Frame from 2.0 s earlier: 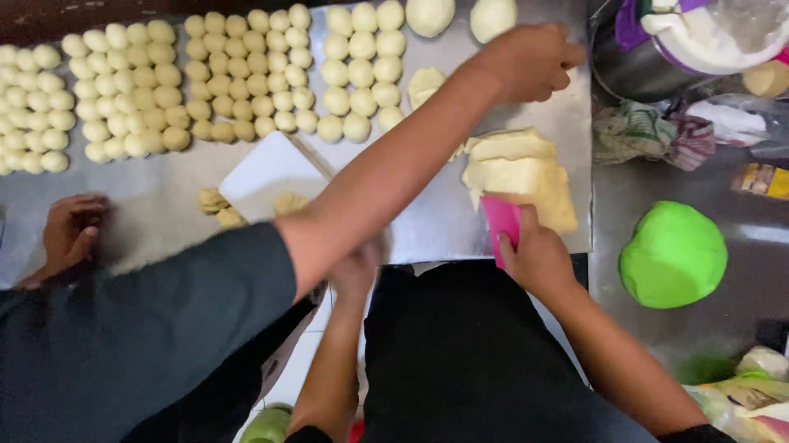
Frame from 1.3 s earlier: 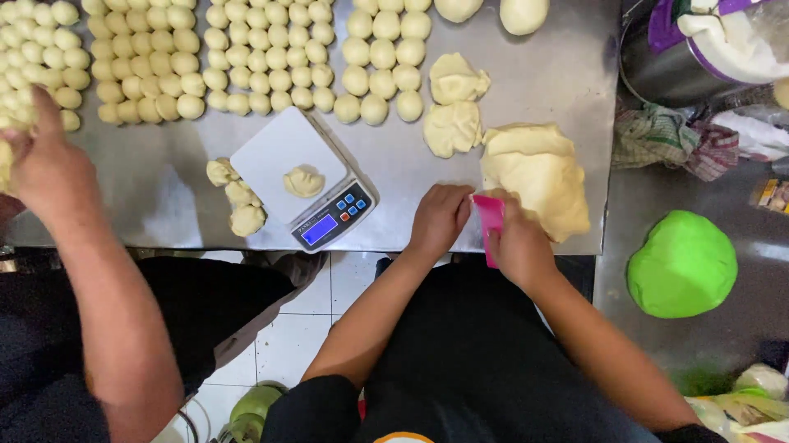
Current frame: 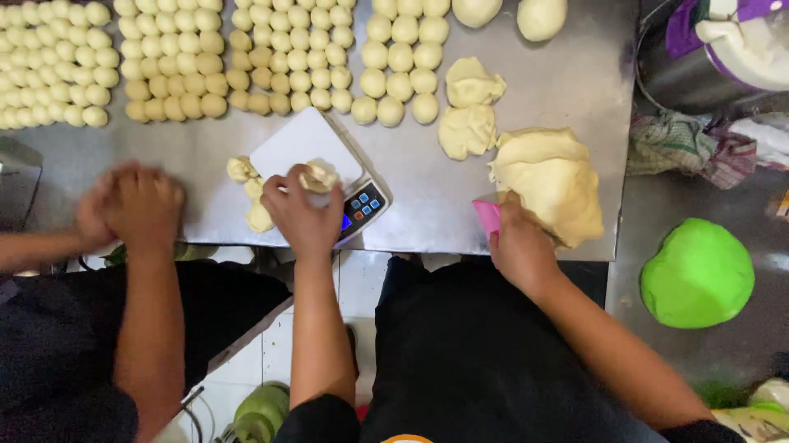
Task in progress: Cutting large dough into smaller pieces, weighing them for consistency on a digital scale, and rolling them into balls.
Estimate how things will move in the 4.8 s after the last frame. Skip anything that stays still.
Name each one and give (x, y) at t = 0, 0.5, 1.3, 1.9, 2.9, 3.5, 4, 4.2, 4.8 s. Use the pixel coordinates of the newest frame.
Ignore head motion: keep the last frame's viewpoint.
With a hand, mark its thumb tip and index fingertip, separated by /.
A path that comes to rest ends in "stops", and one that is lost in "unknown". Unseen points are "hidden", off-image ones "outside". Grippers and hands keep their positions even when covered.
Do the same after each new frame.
pink dough scraper: (487, 217) (490, 225) (477, 214) (437, 200) (510, 230) (638, 152) (565, 175) (500, 218) (542, 222)
large dough slab: (549, 182) (549, 182) (549, 182) (549, 182) (549, 182) (549, 182) (529, 208) (491, 215) (491, 229)
small lumpy dough piece: (318, 178) (316, 180) (438, 210) (413, 220) (228, 204) stops
left hand: (328, 188)/(304, 177) (303, 187)/(304, 162) (436, 225)/(442, 208) (415, 233)/(411, 210) (442, 213)/(448, 195) (509, 232)/(519, 212) (453, 251)/(455, 233) (464, 243)/(450, 216) (472, 228)/(456, 193)
right hand: (493, 234)/(510, 202) (490, 238)/(509, 213) (480, 233)/(494, 214) (447, 220)/(456, 192) (514, 245)/(529, 223) (637, 174)/(659, 157) (552, 196)/(548, 162) (516, 234)/(513, 208) (519, 235)/(530, 211)

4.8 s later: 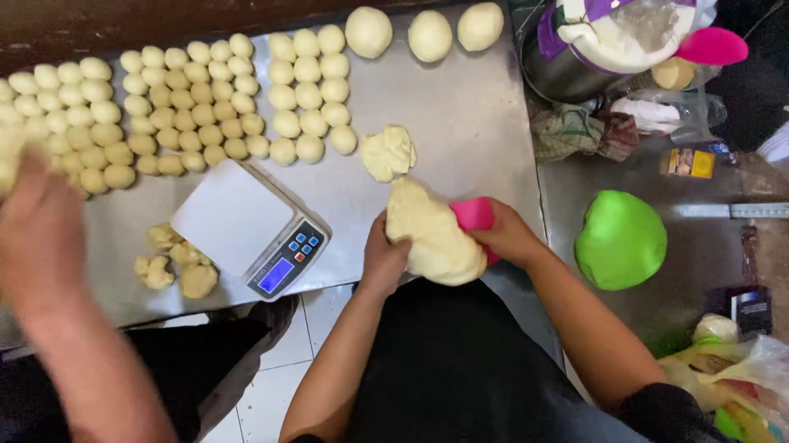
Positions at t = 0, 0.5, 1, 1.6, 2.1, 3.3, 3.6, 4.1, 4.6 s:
pink dough scraper: (473, 218) (542, 203) (513, 197) stops
large dough slab: (432, 234) (484, 207) (470, 218) (470, 222) (468, 217) (462, 211) (466, 217) stops
left hand: (410, 238)/(390, 208) (466, 207)/(455, 186) (444, 210)/(426, 194) (445, 215)/(425, 196) (441, 216)/(427, 193) unknown
right hand: (455, 235)/(461, 210) (528, 214)/(539, 197) (516, 210)/(520, 190) (518, 214)/(519, 193) (511, 211)/(518, 197) (505, 209)/(514, 200) (510, 210)/(519, 201) (519, 214)/(517, 198) (518, 215)/(518, 198)

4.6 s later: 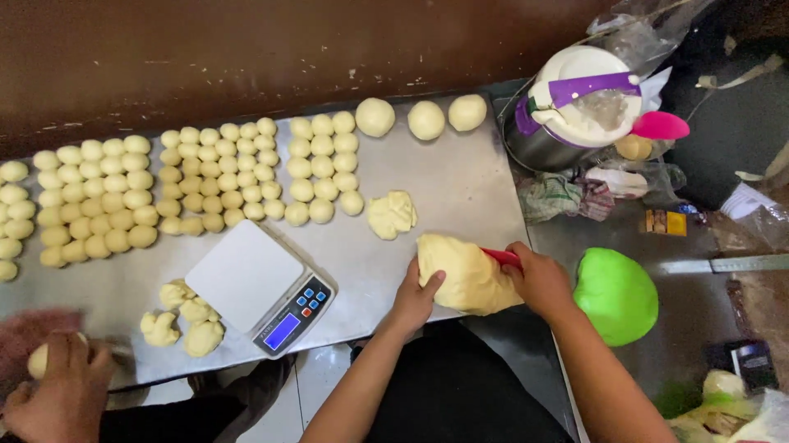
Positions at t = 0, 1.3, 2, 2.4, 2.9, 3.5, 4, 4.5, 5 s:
pink dough scraper: (501, 257) (557, 263) (479, 264) (476, 288) (443, 246) (419, 293) (356, 274) (414, 271) (386, 269)
large dough slab: (466, 274) (491, 252) (464, 249) (458, 250) (464, 249) (453, 250) (462, 248) stops
small dough piece: hidden hidden hidden hidden hidden hidden (319, 301) (196, 267) (244, 241)
left hand: (442, 267)/(423, 251) (499, 244)/(461, 215) (486, 287)/(486, 283) (416, 299)/(419, 294) (435, 296)/(439, 270) (391, 310)/(363, 277) (369, 320)/(354, 301) (312, 289)/(282, 272) (390, 297)/(378, 277)
right hand: (509, 269)/(507, 254) (556, 269)/(560, 263) (494, 277)/(490, 264) (482, 297)/(482, 280) (449, 263)/(450, 247) (426, 306)/(429, 287) (368, 288)/(367, 275) (412, 286)/(423, 266) (398, 282)/(397, 262)

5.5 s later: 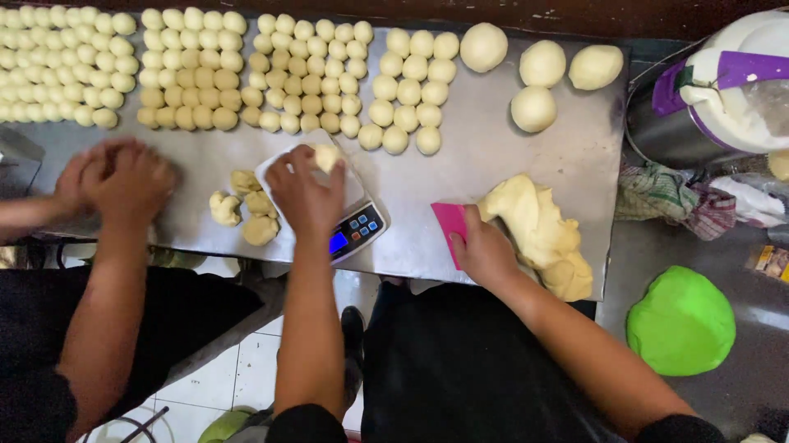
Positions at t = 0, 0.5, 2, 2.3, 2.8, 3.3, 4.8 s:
pink dough scraper: (450, 228) (474, 237) (496, 250) (496, 216) (470, 189) (509, 216) (479, 251)
small dough piece: (339, 161) (339, 161) (339, 161) (339, 161) (339, 161) (311, 187) (463, 229)
small dough piece: (327, 156) (383, 218) (413, 174) (415, 180) stops
small dough piece: hidden hidden hidden hidden (404, 196) (306, 162) (306, 162)
left hand: (346, 172)/(313, 158) (386, 234)/(370, 205) (416, 190)/(406, 169) (478, 235)/(475, 205) (411, 205)/(389, 180) (318, 209)/(285, 181) (470, 248)/(462, 221)
right hand: (454, 234)/(468, 218) (486, 257)/(489, 247) (494, 262)/(513, 245) (499, 236)/(512, 216) (478, 205)/(488, 181) (503, 230)/(526, 214) (476, 252)/(487, 223)

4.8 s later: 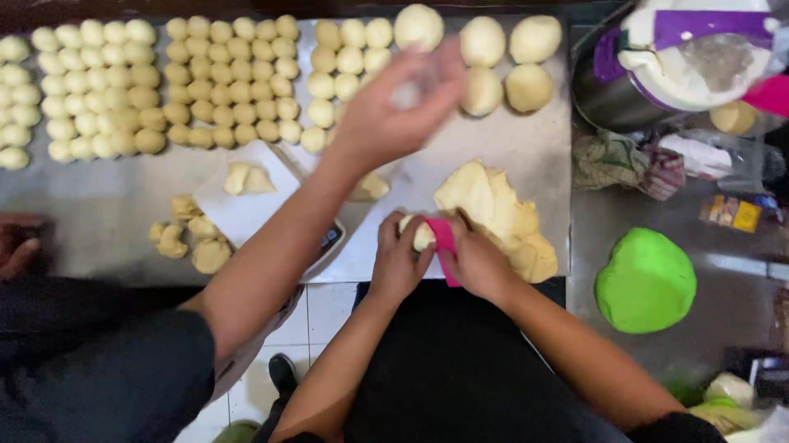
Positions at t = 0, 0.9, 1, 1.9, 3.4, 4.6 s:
pink dough scraper: (443, 244) (470, 204) (458, 193) (448, 253) (470, 256) (478, 246)
small dough piece: (417, 231) (370, 215) stops
small dough piece: (248, 180) (295, 184) (371, 202) (264, 177) (310, 180) (412, 166)
left hand: (433, 242)/(421, 216) (312, 195)/(286, 170) (378, 213)/(359, 188) (286, 189)/(256, 174) (325, 196)/(297, 161) (437, 259)/(435, 238)
right hand: (440, 245)/(447, 214) (475, 225)/(485, 205) (465, 214)/(473, 193) (454, 271)/(461, 244) (476, 271)/(487, 250) (487, 267)/(498, 247)

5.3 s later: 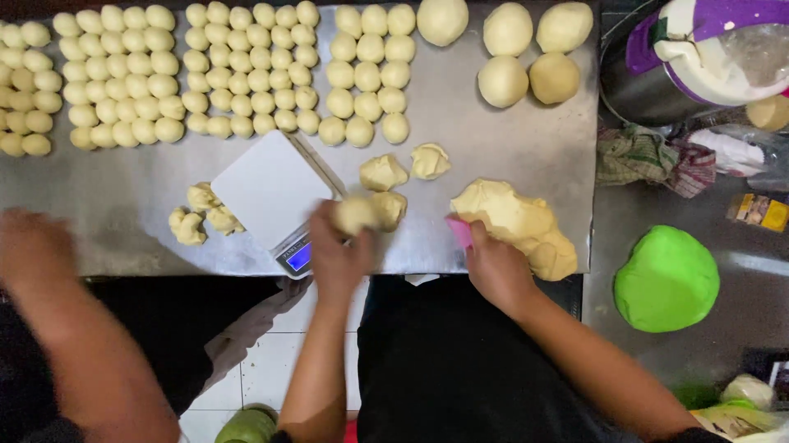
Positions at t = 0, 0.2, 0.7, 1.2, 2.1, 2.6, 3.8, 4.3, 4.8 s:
pink dough scraper: (460, 231) (484, 261) (516, 247) (476, 250) (495, 246) (447, 225) (470, 236) (483, 238) (463, 257)
rounded dough piece: (355, 213) (294, 197) (291, 198) (291, 198) hidden hidden hidden hidden hidden
small dough piece: hidden hidden hidden hidden (447, 247) (438, 247) (283, 198) (428, 233) (436, 247)
left hand: (367, 230)/(339, 205) (318, 210)/(281, 193) (468, 237)/(470, 221) (451, 250)/(445, 236) (446, 258)/(444, 231) (441, 260)/(436, 232) (297, 215)/(259, 171) (432, 249)/(423, 216) (444, 256)/(433, 228)
right hand: (471, 252)/(477, 228) (485, 273)/(495, 249) (514, 261)/(535, 245) (479, 267)/(492, 248) (501, 266)/(513, 247) (450, 248)/(464, 224) (481, 261)/(486, 241) (489, 259)/(502, 240) (466, 267)/(473, 239)

